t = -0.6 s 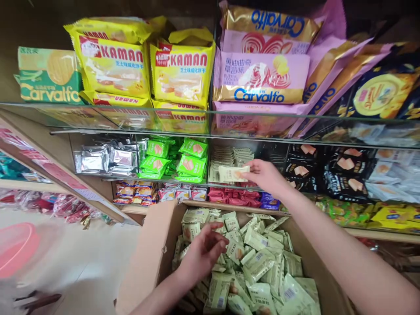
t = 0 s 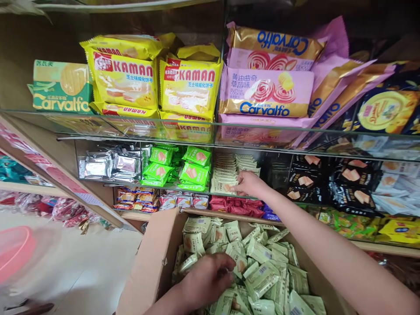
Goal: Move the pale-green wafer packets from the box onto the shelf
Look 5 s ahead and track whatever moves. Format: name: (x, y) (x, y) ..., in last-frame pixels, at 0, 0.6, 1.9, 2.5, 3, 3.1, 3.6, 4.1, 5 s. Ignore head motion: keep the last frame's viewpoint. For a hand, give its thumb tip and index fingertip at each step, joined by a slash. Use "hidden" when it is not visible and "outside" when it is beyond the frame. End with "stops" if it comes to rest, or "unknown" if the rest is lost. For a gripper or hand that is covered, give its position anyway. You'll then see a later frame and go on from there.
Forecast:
pale-green wafer packet: hidden hidden (247, 257) (245, 258) (252, 205) (238, 183) (224, 187) stops
left hand: (234, 280)/(237, 271) (231, 313)/(237, 298) (255, 245)/(252, 241) (251, 268)/(248, 259) (221, 242)/(220, 228) (224, 250)/(223, 243) (226, 256)/(227, 252) (237, 301)/(239, 288) (251, 243)/(255, 247)

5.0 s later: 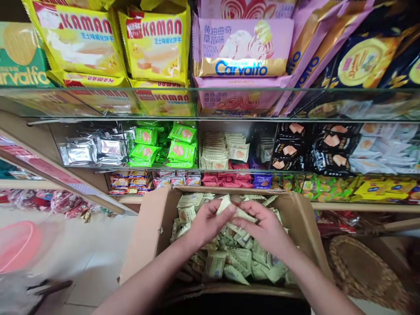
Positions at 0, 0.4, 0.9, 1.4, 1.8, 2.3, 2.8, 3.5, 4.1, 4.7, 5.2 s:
pale-green wafer packet: (234, 210) (233, 214) (229, 212) (232, 223) (244, 149) (236, 156) (234, 154) (234, 153) (234, 154) (238, 155) (238, 155)
left hand: (234, 207)/(238, 211) (221, 195)/(227, 207) (225, 206)/(219, 202) (225, 230)/(222, 201) (213, 215)/(210, 198) (216, 225)/(219, 210) (219, 229)/(224, 217) (220, 236)/(228, 229) (221, 239)/(228, 235) (228, 254)/(232, 246) (231, 233)/(230, 215)
right hand: (236, 217)/(237, 213) (244, 214)/(246, 220) (234, 224)/(237, 220) (238, 218)/(231, 201) (252, 150)/(251, 145) (238, 162)/(243, 145) (236, 159)/(241, 138) (235, 158)/(237, 138) (236, 162)/(242, 137) (254, 230)/(249, 215) (266, 210)/(264, 208)

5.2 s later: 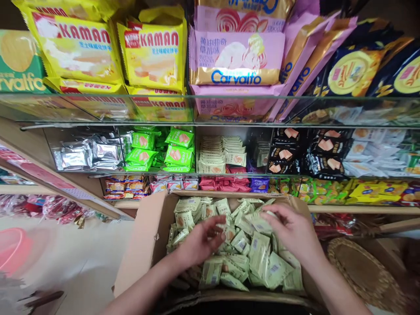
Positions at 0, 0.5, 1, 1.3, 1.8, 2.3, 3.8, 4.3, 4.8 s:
pale-green wafer packet: (264, 220) (240, 216) (231, 212) (233, 223) (242, 156) (232, 159) (231, 158) (235, 164) (235, 164)
pale-green wafer packet: hidden hidden hidden hidden hidden hidden hidden (238, 220) (221, 217)
left hand: (229, 239)/(228, 220) (230, 209)/(230, 211) (226, 210)/(217, 188) (230, 214)/(229, 208) (220, 214)/(218, 211) (223, 221)/(221, 221) (227, 241)/(230, 244) (228, 246)/(233, 246) (228, 216)/(231, 207)
right hand: (263, 215)/(261, 212) (254, 214)/(256, 209) (252, 229)/(250, 224) (240, 229)/(241, 220) (250, 159)/(250, 156) (238, 162)/(237, 149) (235, 162)/(233, 148) (252, 232)/(238, 210) (230, 224)/(226, 218)

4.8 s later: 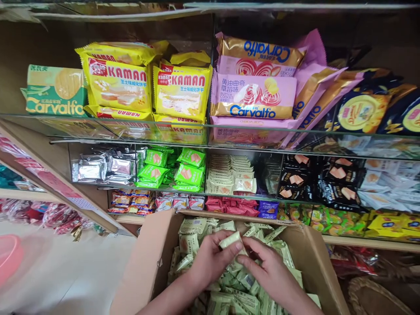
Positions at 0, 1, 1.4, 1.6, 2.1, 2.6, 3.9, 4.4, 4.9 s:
pale-green wafer packet: (232, 244) (234, 236) (237, 238) (240, 251) (240, 239) (245, 185) (240, 180) (239, 178) (242, 183)
left hand: (241, 245)/(242, 234) (226, 222)/(229, 210) (230, 228)/(228, 212) (232, 242)/(231, 227) (239, 242)/(233, 238) (241, 255)/(236, 254) (243, 272)/(239, 268) (243, 271)/(238, 268) (243, 277)/(242, 277)
right hand: (242, 253)/(237, 245) (244, 265)/(237, 258) (249, 247)/(250, 239) (255, 249)/(254, 242) (240, 249)/(236, 238) (254, 184)/(250, 181) (244, 188)/(245, 166) (238, 189)/(247, 161) (245, 181)/(247, 163)

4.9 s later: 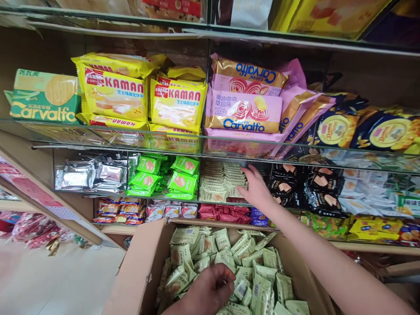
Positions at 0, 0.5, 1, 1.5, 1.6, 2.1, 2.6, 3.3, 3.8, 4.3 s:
pale-green wafer packet: hidden hidden (267, 287) (250, 257) (249, 256) (244, 251) (242, 269) (248, 194) (237, 193) (235, 194)
left hand: (236, 288)/(235, 288) (234, 313)/(241, 312) (236, 284)/(236, 277) (243, 245)/(247, 242) (240, 244)/(244, 237) (240, 250)/(225, 219) (234, 245)/(234, 238) (224, 249)/(222, 248) (230, 263)/(226, 263) (231, 304)/(237, 295)
right hand: (239, 189)/(241, 171) (263, 312)/(254, 295) (269, 260)/(263, 263) (261, 244)/(254, 237) (263, 245)/(255, 238) (256, 259)/(256, 239) (249, 270)/(249, 268) (258, 200)/(254, 193) (243, 197)/(244, 184) (240, 199)/(241, 181)

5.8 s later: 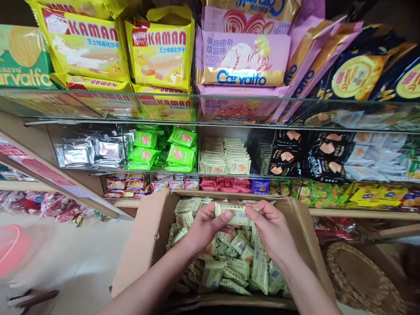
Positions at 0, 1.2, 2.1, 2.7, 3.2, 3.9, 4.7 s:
pale-green wafer packet: (233, 214) (233, 221) (240, 168) (234, 169) (238, 167) stops
left hand: (234, 213)/(236, 211) (240, 222)/(234, 206) (218, 219)/(212, 204) (225, 240)/(228, 232) (235, 276)/(230, 280) (210, 190)/(221, 195) (217, 195)/(215, 183)
right hand: (248, 209)/(249, 210) (240, 218)/(237, 211) (249, 166)/(246, 161) (241, 171)/(243, 158) (233, 190)/(234, 195) (230, 211)/(229, 211) (235, 229)/(226, 225)

